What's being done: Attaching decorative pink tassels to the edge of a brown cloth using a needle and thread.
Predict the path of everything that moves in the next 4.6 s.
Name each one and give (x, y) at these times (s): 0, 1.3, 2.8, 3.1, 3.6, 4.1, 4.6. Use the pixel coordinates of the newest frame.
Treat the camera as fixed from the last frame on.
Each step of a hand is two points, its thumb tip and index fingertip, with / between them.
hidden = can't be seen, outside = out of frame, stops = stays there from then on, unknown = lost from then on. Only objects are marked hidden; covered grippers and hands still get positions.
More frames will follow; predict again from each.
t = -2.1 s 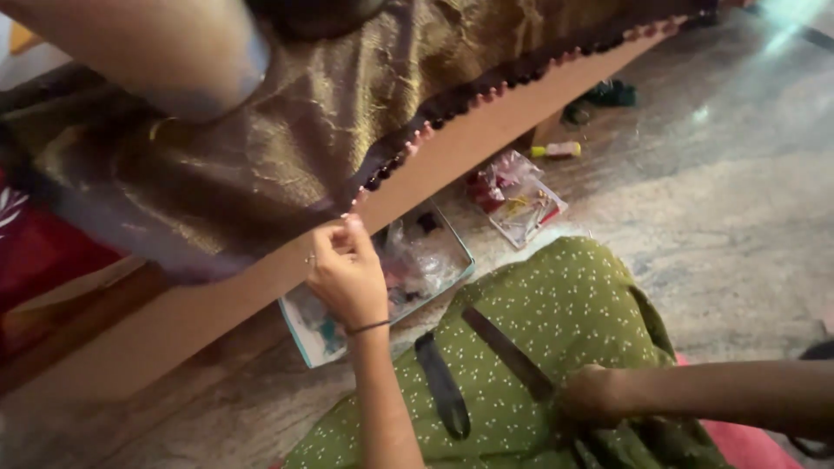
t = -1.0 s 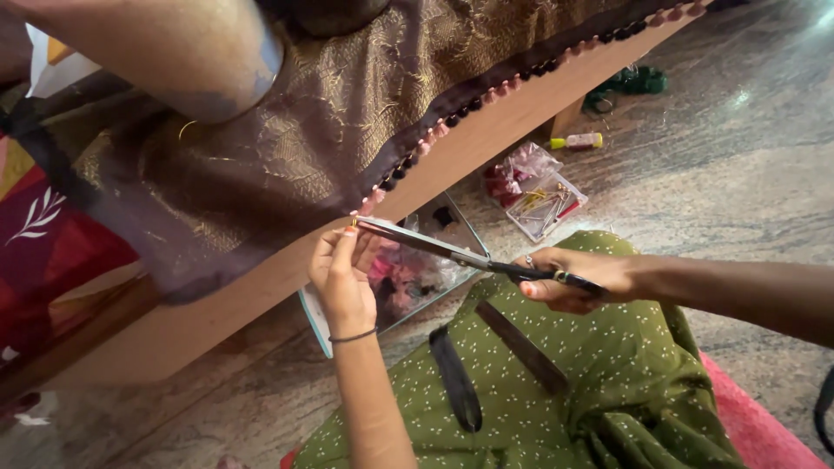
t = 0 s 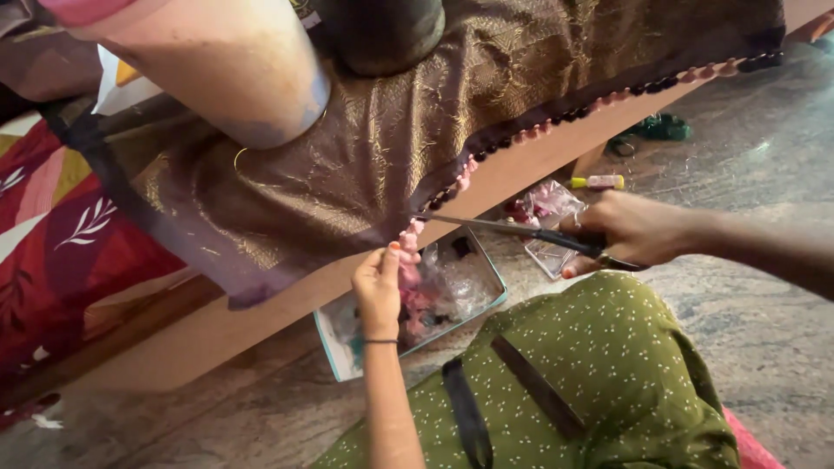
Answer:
black-handled scissors: (537, 233) (507, 234) (660, 416) hidden hidden hidden hidden
dark thread skein: (467, 414) (467, 414) (475, 386) (456, 369) (417, 276) (409, 317) (386, 300)
pink thread skein: (409, 267) (413, 283) (416, 442) stops
brown and gold cloth: (410, 130) (409, 134) (409, 134) (409, 134) (401, 133) (383, 145) (395, 147)
left hand: (395, 246)/(411, 251) (400, 260)/(414, 261) (363, 301)/(364, 304) (362, 279)/(355, 299) (383, 257)/(385, 250) (351, 265)/(360, 263) (356, 269)/(361, 288)
right hand: (575, 274)/(599, 258) (541, 272)/(566, 244) (516, 468)/(505, 460) (503, 396)/(491, 391) (422, 247)/(413, 241) (406, 278)/(402, 274) (382, 277)/(373, 273)

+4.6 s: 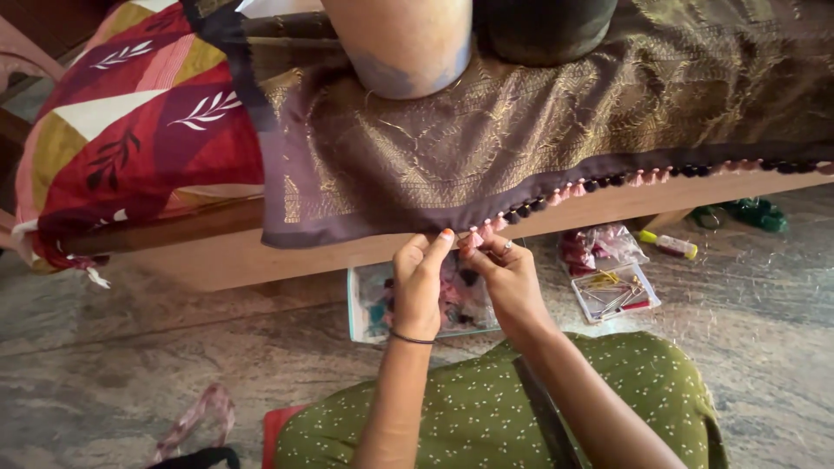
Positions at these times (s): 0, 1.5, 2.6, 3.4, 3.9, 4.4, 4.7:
dark thread skein: (467, 274) hidden (503, 173) (492, 270) (472, 251) (475, 253) (477, 269)
brown and gold cloth: (515, 128) (549, 124) (561, 143) (544, 123) (552, 121) (550, 122) (541, 116)
left hand: (446, 233)/(444, 254) (443, 226)/(451, 243) (473, 237)/(501, 228) (472, 236)/(463, 234) (467, 248)/(457, 251) (472, 238)/(484, 243) (465, 235)/(474, 249)
right hand: (466, 250)/(458, 243) (466, 245)/(465, 236) (561, 42)/(552, 51) (534, 342)/(542, 354) (477, 230)/(470, 237) (487, 266)/(485, 251) (549, 400)/(557, 387)

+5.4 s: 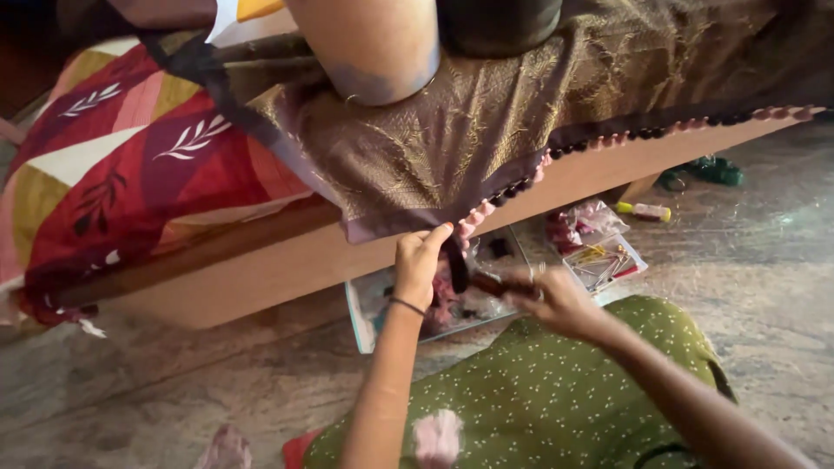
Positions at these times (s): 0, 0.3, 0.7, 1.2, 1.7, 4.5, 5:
dark thread skein: (456, 266) (453, 264) (457, 265) (460, 259) (453, 292) (452, 274) (452, 276)
dark brown comb: (493, 284) (470, 246) (474, 257) (497, 255) hidden (586, 431) (586, 431)
left hand: (447, 228)/(457, 238) (440, 226)/(449, 231) (444, 227)/(453, 232) (449, 235)/(439, 258) (452, 258)/(463, 260) (447, 244)/(445, 245) (444, 242)/(443, 245)
right hand: (509, 305)/(497, 293) (490, 248)/(465, 234) (496, 259)/(476, 248) (484, 244)/(479, 249) (515, 346)/(501, 340) unknown

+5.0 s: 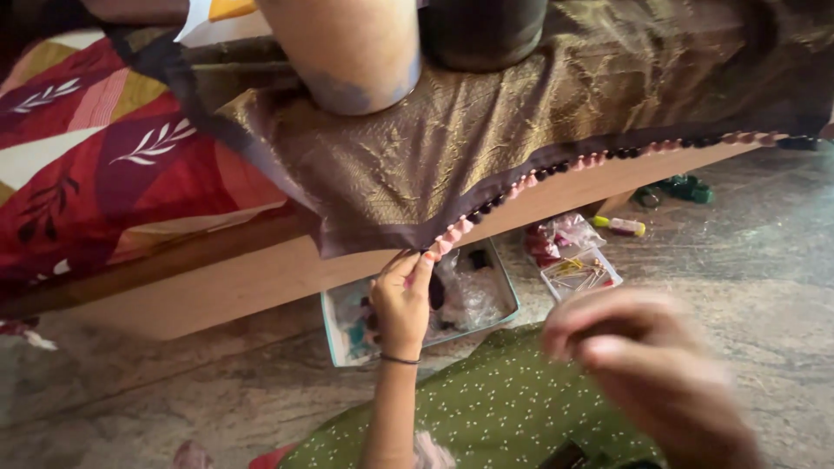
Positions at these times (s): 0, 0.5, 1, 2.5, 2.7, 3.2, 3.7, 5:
dark thread skein: (435, 289) (432, 283) (438, 297) (415, 292) (415, 289) hidden hidden (422, 308)
left hand: (428, 253)/(427, 256) (425, 251)/(421, 251) (434, 260)/(444, 262) (425, 273)/(416, 269) (419, 270)/(415, 266) (424, 267)/(426, 263) (425, 264)/(425, 260) (418, 282)/(429, 276)
right hand: (605, 355)/(583, 352) (580, 461)/(564, 447) (450, 259)/(445, 255) (401, 254)/(400, 255) (418, 249)/(393, 250) (459, 263)/(441, 258) (418, 263)/(403, 252) (438, 283)/(432, 264)

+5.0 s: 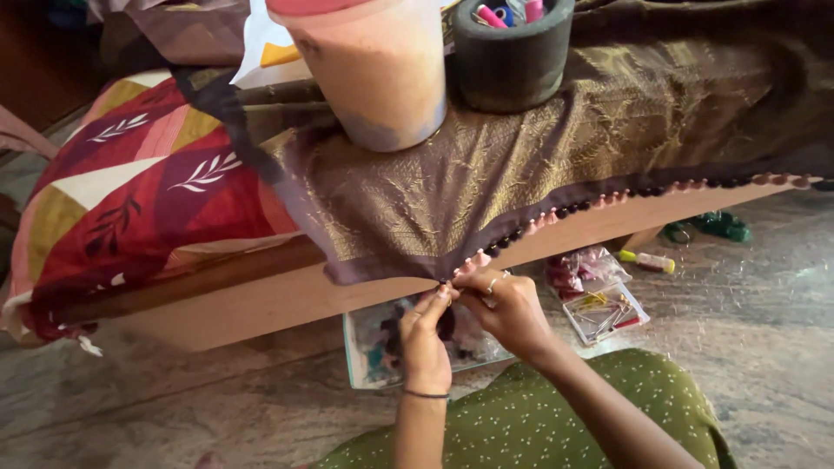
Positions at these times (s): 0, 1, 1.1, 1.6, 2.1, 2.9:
dark thread skein: (446, 322) (444, 314) (444, 315) (442, 316) (436, 298) (456, 303)
left hand: (443, 296)/(453, 291) (437, 291)/(449, 287) (438, 290)/(449, 286) (436, 288)/(448, 286) (445, 284)/(449, 283) (447, 278)/(442, 296)
right hand: (462, 297)/(457, 279) (458, 280)/(458, 279) (465, 277)/(463, 277) (503, 283)/(505, 277) (481, 294)/(481, 288) (463, 268)/(460, 273)

